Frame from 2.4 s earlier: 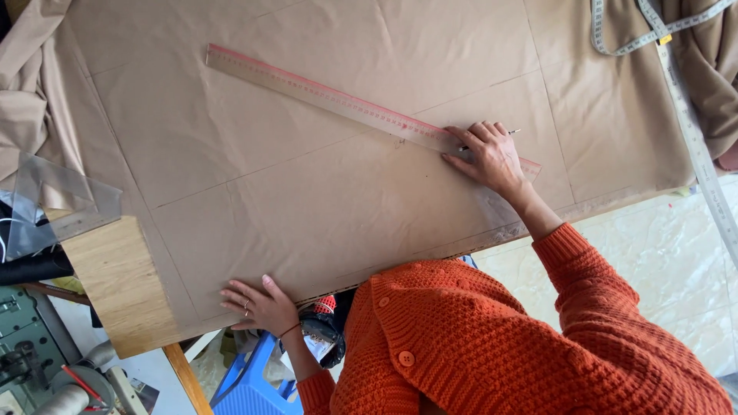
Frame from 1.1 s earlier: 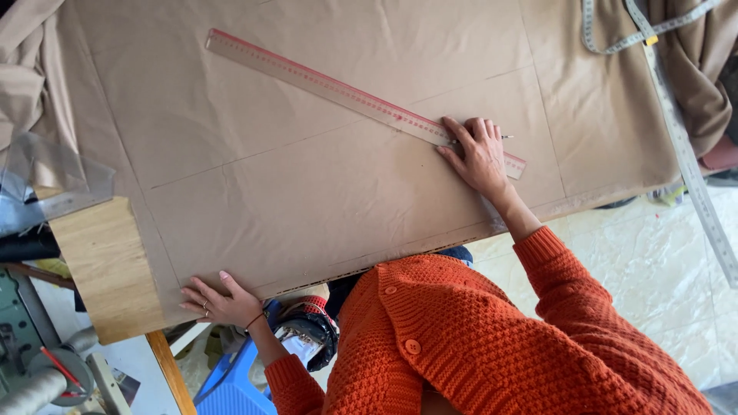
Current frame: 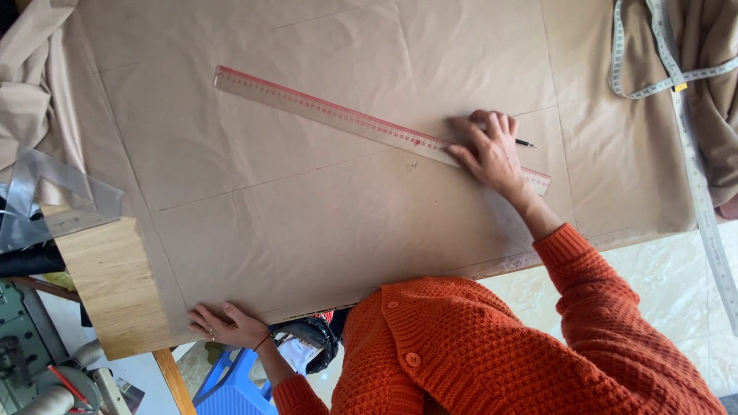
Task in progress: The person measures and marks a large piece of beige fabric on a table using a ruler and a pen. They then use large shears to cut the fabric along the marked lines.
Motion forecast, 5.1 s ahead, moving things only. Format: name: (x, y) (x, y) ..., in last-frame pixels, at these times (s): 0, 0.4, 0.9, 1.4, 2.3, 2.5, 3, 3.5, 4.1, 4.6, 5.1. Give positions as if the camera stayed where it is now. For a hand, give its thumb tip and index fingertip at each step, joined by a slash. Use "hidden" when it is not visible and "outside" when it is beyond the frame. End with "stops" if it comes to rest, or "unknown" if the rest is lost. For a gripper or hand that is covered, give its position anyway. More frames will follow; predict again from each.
large dark tailor's shears: hidden hidden outside (418, 77) outside outside outside outside outside outside outside
large beige fabric: (352, 156) (352, 156) (352, 156) (352, 156) (349, 206) (346, 215) (339, 236) (333, 245) (338, 237) (334, 243) (325, 244)
left hand: (223, 305)/(195, 307) (225, 307)/(195, 308) (221, 317)/(191, 319) (228, 301)/(193, 310) (196, 306)/(195, 310) (188, 317)/(189, 308) (181, 317)/(174, 323) (182, 339)/(177, 339) (186, 335)/(184, 337) (169, 336)/(170, 342) (174, 339)/(170, 342)
right hand: (448, 149)/(456, 119) outside outside (441, 127)/(452, 123) outside outside outside outside/(251, 414) outside outside outside/(252, 412)

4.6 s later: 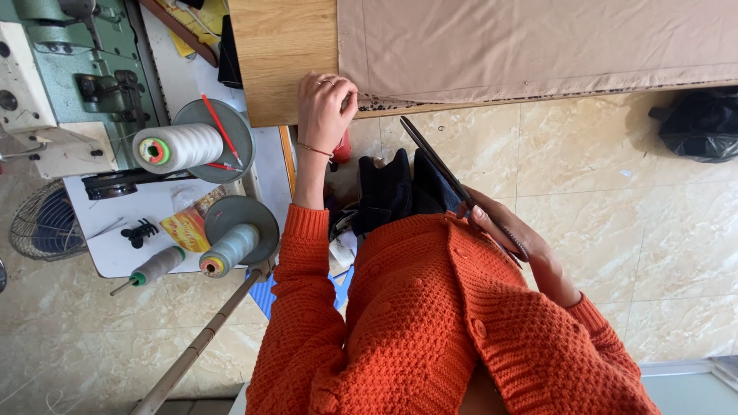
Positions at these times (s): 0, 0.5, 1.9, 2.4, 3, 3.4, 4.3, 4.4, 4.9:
thin black pen: outside outside outside outside outside outside outside outside (386, 193)
large dark tailor's shears: (464, 196) (481, 194) outside outside outside outside outside outside outside
large beige fabric: (525, 46) (498, 56) outside stops
left hand: (352, 91)/(352, 98) (353, 98)/(351, 99) outside outside outside outside outside outside (363, 194)/(361, 194)
right hand: (473, 210)/(448, 187) (486, 202)/(466, 179) outside outside outside outside outside outside outside/(707, 112)

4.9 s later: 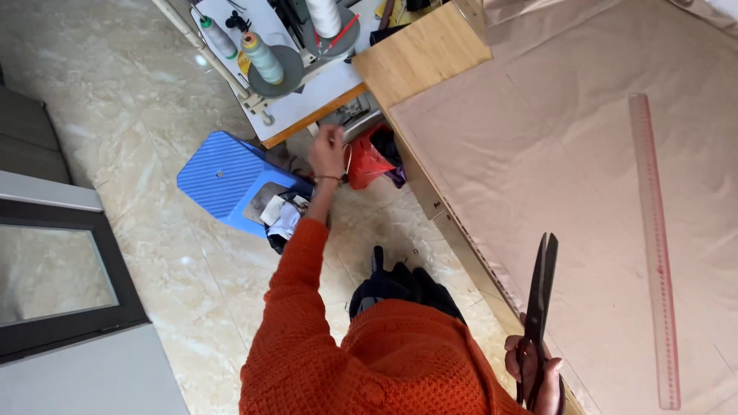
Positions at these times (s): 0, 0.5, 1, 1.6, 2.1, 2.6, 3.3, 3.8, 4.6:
thin black pen: (348, 159) (314, 43) (310, 47) hidden hidden hidden hidden hidden hidden
large dark tailor's shears: (534, 329) (524, 284) (517, 290) (520, 297) outside outside outside outside outside
left hand: (341, 129)/(339, 131) (310, 44)/(305, 34) (308, 39)/(301, 39) (331, 50)/(320, 35) (555, 294)/(580, 269) outside outside (682, 411)/(716, 388) outside
right hand: (560, 359)/(523, 316) (542, 305)/(514, 276) (534, 308)/(507, 280) (535, 321)/(511, 290) outside/(578, 406) outside outside outside outside

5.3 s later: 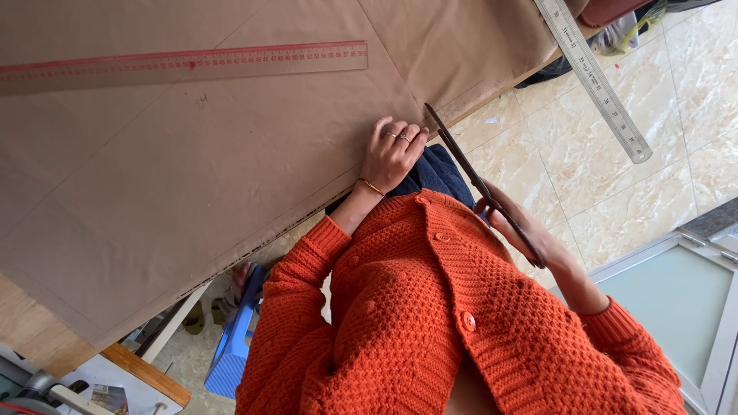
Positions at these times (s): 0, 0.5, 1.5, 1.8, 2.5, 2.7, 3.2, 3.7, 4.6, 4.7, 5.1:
large dark tailor's shears: (484, 190) (476, 179) (455, 150) (452, 150) (435, 121) (430, 114) (421, 95) (419, 89) (383, 13) (376, 1) (377, 2)
large beige fabric: (173, 113) (173, 113) (173, 113) (175, 109) (168, 105) (167, 102) (167, 93) (165, 87) stops
left hand: (422, 136)/(423, 133) (423, 136)/(422, 135) (419, 132)/(422, 131) (418, 131)/(419, 132) (412, 133)/(416, 131) (410, 134)/(414, 132) (412, 139)/(412, 136) stops
right hand: (490, 217)/(475, 180) (472, 200)/(469, 170) (446, 166)/(442, 147) (446, 169)/(446, 150) (430, 137)/(430, 133) (423, 126)/(423, 123) (419, 107)/(424, 116) (418, 95)/(422, 115) (374, 27)/(389, 39) (369, 15)/(384, 28) (369, 8)/(386, 29)

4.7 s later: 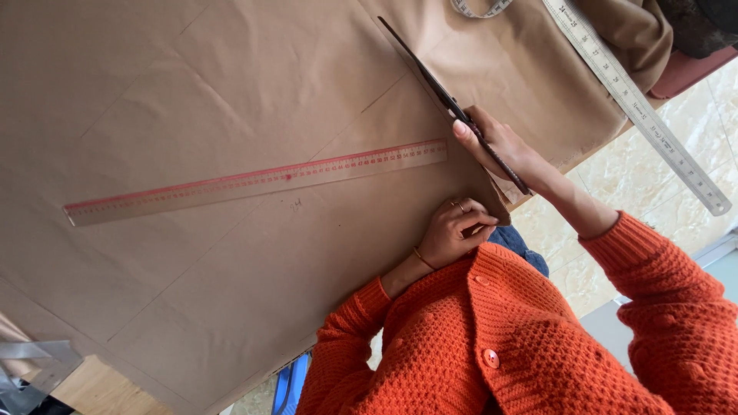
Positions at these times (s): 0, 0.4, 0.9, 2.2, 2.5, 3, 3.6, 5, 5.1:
large dark tailor's shears: (455, 110) (454, 106) (432, 78) (390, 24) (381, 15) (375, 4) (373, 2) (562, 66) (571, 84)
large beige fabric: (248, 188) (245, 189) (245, 190) (240, 193) (237, 194) (236, 197) (236, 198) (365, 271) (365, 271)
left hand: (492, 226)/(496, 223) (492, 226)/(495, 222) (492, 226)/(495, 223) (491, 225)/(493, 222) (490, 224)/(493, 221) (490, 224)/(492, 222) (490, 224)/(492, 222) (534, 180)/(502, 162) (536, 198)/(520, 184)
right hand: (455, 126)/(460, 126) (451, 116)/(459, 124) (430, 84)/(439, 102) (379, 26)/(416, 52) (372, 21)/(410, 50) (363, 9)/(404, 36) (363, 8)/(406, 33) (576, 90)/(575, 67) (598, 101)/(602, 83)

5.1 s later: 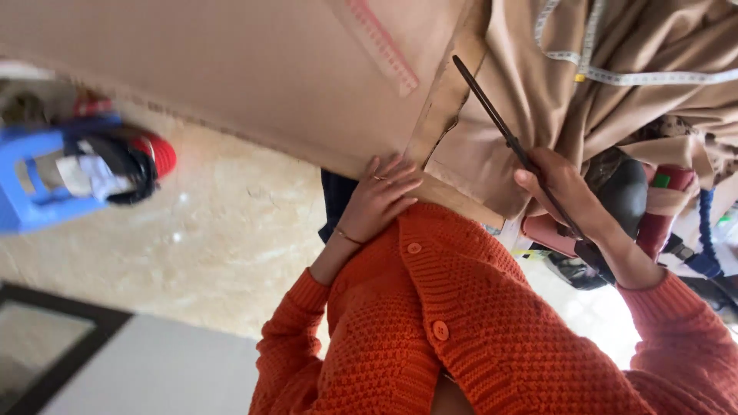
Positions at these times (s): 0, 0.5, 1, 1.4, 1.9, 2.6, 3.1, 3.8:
large dark tailor's shears: (517, 148) (503, 206) (480, 207) (467, 207) (455, 207) (458, 206) (434, 198) (398, 187)
large beige fabric: (259, 58) (259, 58) (329, 123) (329, 120) (329, 119) (326, 118) (325, 117) (318, 113)
left hand: (415, 195)/(420, 172) (373, 198)/(381, 186) (384, 183)/(392, 182) (386, 182)/(391, 184) (385, 184)/(390, 185) (386, 185)/(390, 185) (388, 187)/(392, 185) (386, 191)/(390, 191)
right hand: (517, 171)/(525, 171) (524, 219)/(500, 228) (490, 221)/(478, 213) (470, 222)/(460, 208) (460, 228)/(452, 209) (464, 220)/(462, 213) (430, 208)/(433, 202) (400, 202)/(397, 191)

